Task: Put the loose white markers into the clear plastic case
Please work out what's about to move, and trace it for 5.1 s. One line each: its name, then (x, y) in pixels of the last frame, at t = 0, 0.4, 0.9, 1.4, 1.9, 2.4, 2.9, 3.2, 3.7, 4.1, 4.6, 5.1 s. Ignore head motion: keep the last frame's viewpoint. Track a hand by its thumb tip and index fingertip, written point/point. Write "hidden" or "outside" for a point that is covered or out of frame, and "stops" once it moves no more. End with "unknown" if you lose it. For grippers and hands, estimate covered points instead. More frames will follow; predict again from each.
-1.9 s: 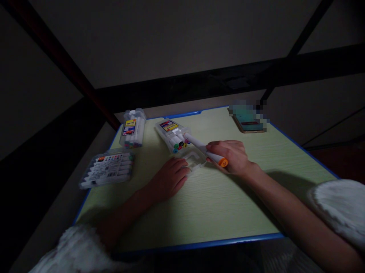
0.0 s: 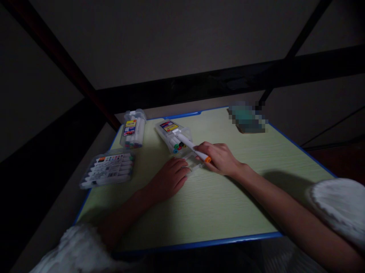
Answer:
right hand: (199, 157)/(194, 151) (199, 160)/(191, 152) (195, 158)/(190, 151) (194, 158)/(189, 150) (195, 157)/(191, 151) (197, 157)/(194, 154) (196, 158)/(191, 153) (197, 158)/(192, 153) (196, 157)/(191, 152) (194, 157)/(188, 151) (194, 159)/(186, 153) (194, 157)/(189, 151)

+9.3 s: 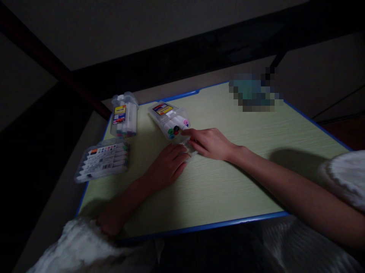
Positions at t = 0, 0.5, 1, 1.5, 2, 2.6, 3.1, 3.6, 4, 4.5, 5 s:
white marker with orange cap: (183, 128) (182, 128) (183, 127) (181, 127) (179, 124) (176, 122) stops
right hand: (190, 142)/(181, 133) (189, 140)/(180, 131) (190, 139)/(186, 133) (190, 139)/(186, 135) (189, 139)/(182, 131) (191, 138)/(179, 126) stops

